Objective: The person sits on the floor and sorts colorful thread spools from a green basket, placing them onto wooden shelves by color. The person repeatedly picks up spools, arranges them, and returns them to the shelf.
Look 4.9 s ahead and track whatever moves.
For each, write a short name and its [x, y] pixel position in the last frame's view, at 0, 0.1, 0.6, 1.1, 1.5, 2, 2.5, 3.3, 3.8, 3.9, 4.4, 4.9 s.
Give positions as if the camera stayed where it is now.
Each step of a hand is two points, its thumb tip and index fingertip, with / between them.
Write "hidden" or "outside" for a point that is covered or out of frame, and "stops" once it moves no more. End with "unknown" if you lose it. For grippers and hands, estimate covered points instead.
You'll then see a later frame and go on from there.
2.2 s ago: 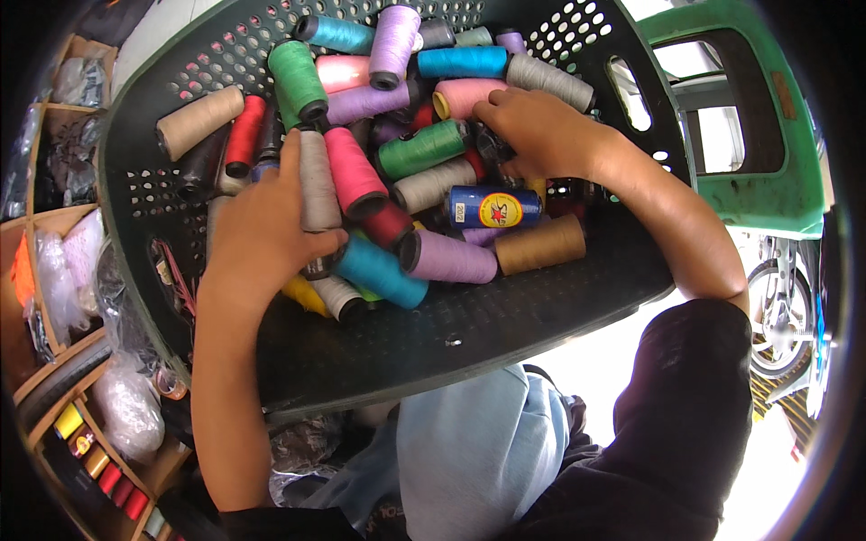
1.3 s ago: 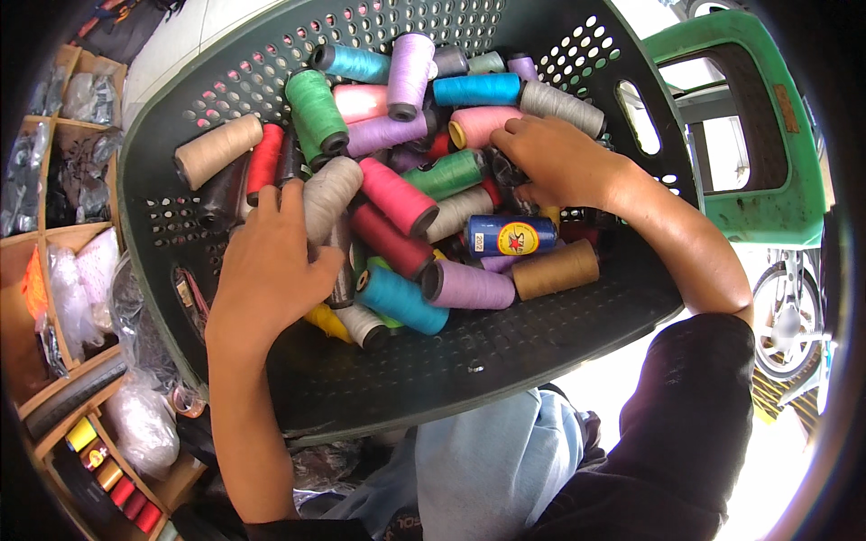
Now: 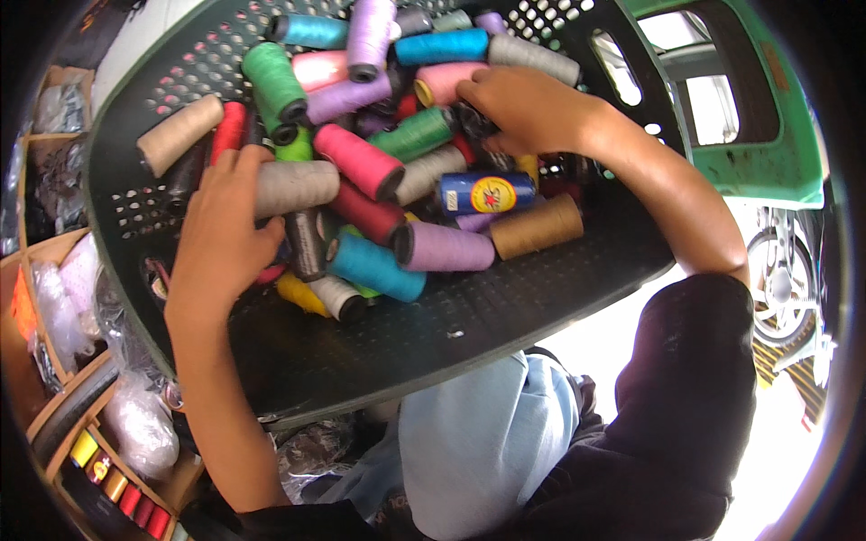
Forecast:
light grey thread spool: [292, 187] [294, 188] [289, 179] [266, 87] [281, 89] [279, 96] [325, 147] [345, 169] [354, 159] [341, 153] [331, 190] hidden
dark green labelled thread spool: [413, 135] [413, 135] [413, 135] [411, 142] [442, 115] [471, 56] [440, 132] [420, 118] stops
light pink thread spool: [448, 84] [448, 84] [448, 84] [448, 84] [448, 84] [448, 84] [448, 84] [436, 103] [434, 85] [435, 82] [427, 49] [408, 95]
left hand: [264, 222]/[265, 162] [272, 219]/[264, 162] [268, 209]/[265, 151] [286, 110]/[254, 102] [304, 121]/[263, 89] [297, 125]/[264, 72] [333, 178]/[312, 119] [359, 189]/[345, 137] [362, 183]/[351, 123] [356, 177]/[338, 118] [353, 176]/[317, 138] [404, 155]/[350, 73]
right hand: [492, 142]/[470, 104] [488, 140]/[468, 101] [469, 151]/[440, 110] [449, 155]/[439, 123] [453, 142]/[446, 93] [465, 66]/[481, 27] [462, 140]/[441, 99] [452, 113]/[438, 95] [449, 120]/[433, 96] [448, 116]/[436, 88] [432, 26]/outside [424, 37]/[412, 55]

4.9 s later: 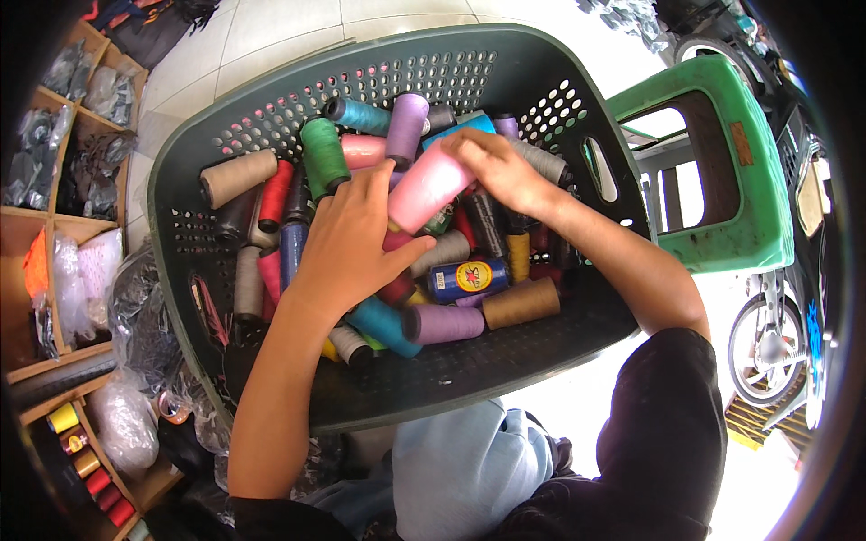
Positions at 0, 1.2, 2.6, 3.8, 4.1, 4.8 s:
light pink thread spool: [430, 185] [210, 181] [228, 182] [163, 403] [187, 382] [200, 360]
yellow thread spool: [330, 350] [330, 350] [330, 350] [307, 316] [310, 324] [318, 344]
grey thread spool: [543, 162] [504, 140] hidden [524, 164] stops
left hand: [423, 237]/[390, 165] [160, 140]/[193, 136] [201, 139]/[202, 139] [166, 393]/[150, 362] [179, 368]/[178, 342] [188, 336]/[188, 317]
right hand: [449, 141]/[438, 151] [497, 143]/[503, 125] [481, 168]/[486, 152] [322, 342]/[317, 328] [317, 334]/[315, 326] [323, 355]/[289, 316]

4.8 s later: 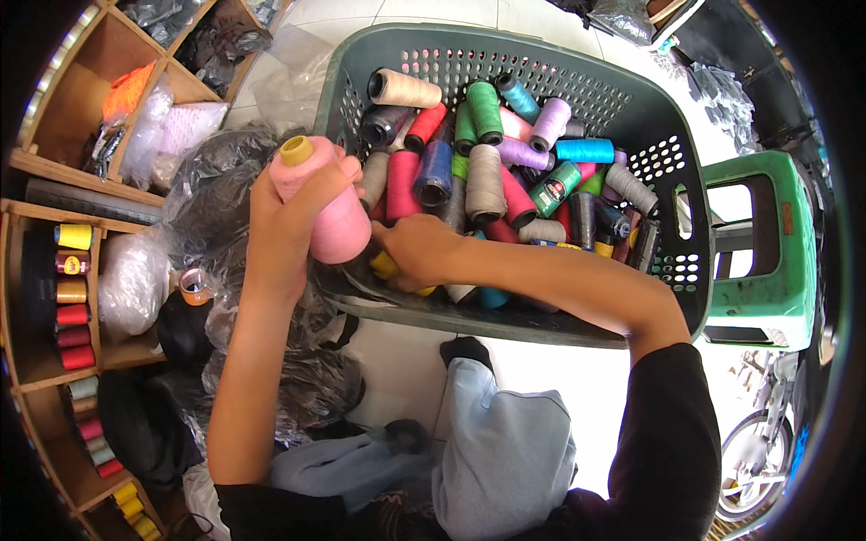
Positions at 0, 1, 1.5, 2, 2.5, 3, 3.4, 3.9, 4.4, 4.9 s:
light pink thread spool: [322, 199] [223, 294] [106, 353] hidden hidden hidden hidden hidden hidden hidden
yellow thread spool: [398, 272] [360, 196] [122, 235] hidden hidden hidden hidden hidden hidden hidden
left hand: [341, 160]/[337, 154] [188, 248]/[211, 220] [68, 334]/[83, 312] unknown
right hand: [401, 282]/[383, 234] [388, 187]/[341, 148] [105, 252]/[116, 218] unknown

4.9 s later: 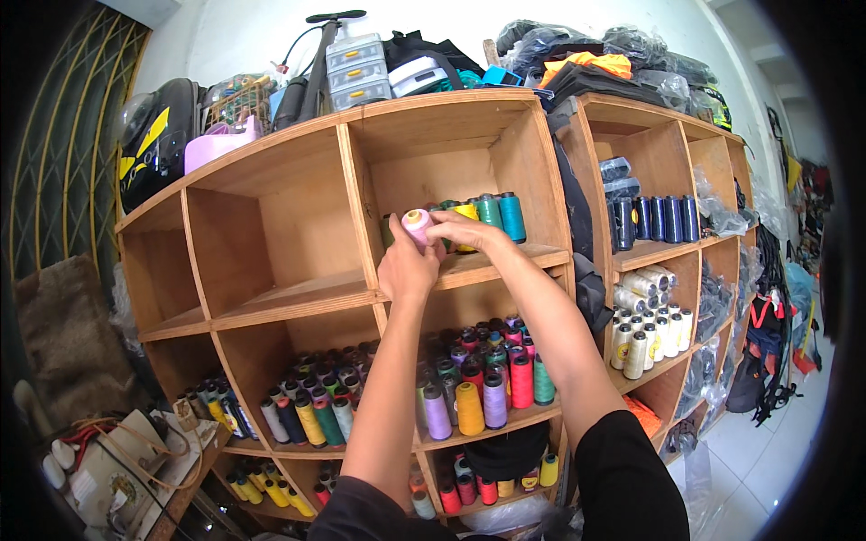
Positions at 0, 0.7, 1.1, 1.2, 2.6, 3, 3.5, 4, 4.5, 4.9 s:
light pink thread spool: [419, 229] [445, 228] [438, 228] [439, 229] [437, 229] [435, 227] [437, 229] stops
left hand: [434, 244]/[390, 217] [421, 393]/[412, 362] outside/[193, 530] [126, 532]/[113, 507] unknown
right hand: [422, 237]/[415, 232] [446, 238]/[461, 214] [448, 256]/[457, 232] [449, 254]/[458, 234] [434, 256]/[456, 240] [437, 251]/[447, 239] [436, 256]/[454, 237] [441, 251]/[462, 238] [440, 245]/[462, 236] [442, 225]/[461, 218]

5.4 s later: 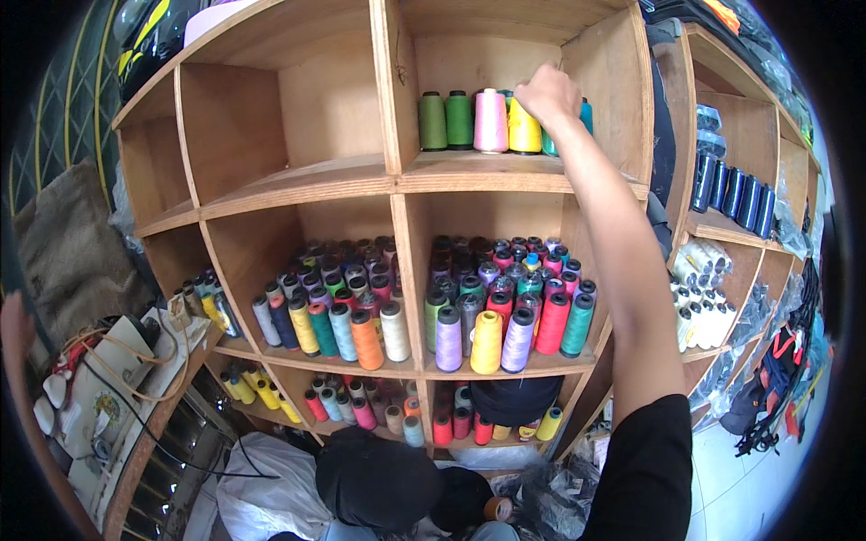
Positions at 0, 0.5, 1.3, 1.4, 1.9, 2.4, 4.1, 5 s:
left hand: [33, 306]/[20, 281] [452, 122]/[440, 115] [488, 155]/[465, 141] [491, 182]/[465, 155] [449, 201]/[473, 148] [430, 196]/[421, 153] unknown
right hand: [519, 84]/[537, 78] [548, 74]/[565, 62] [546, 87]/[556, 75] [552, 89]/[562, 80] [575, 502]/[583, 492] unknown

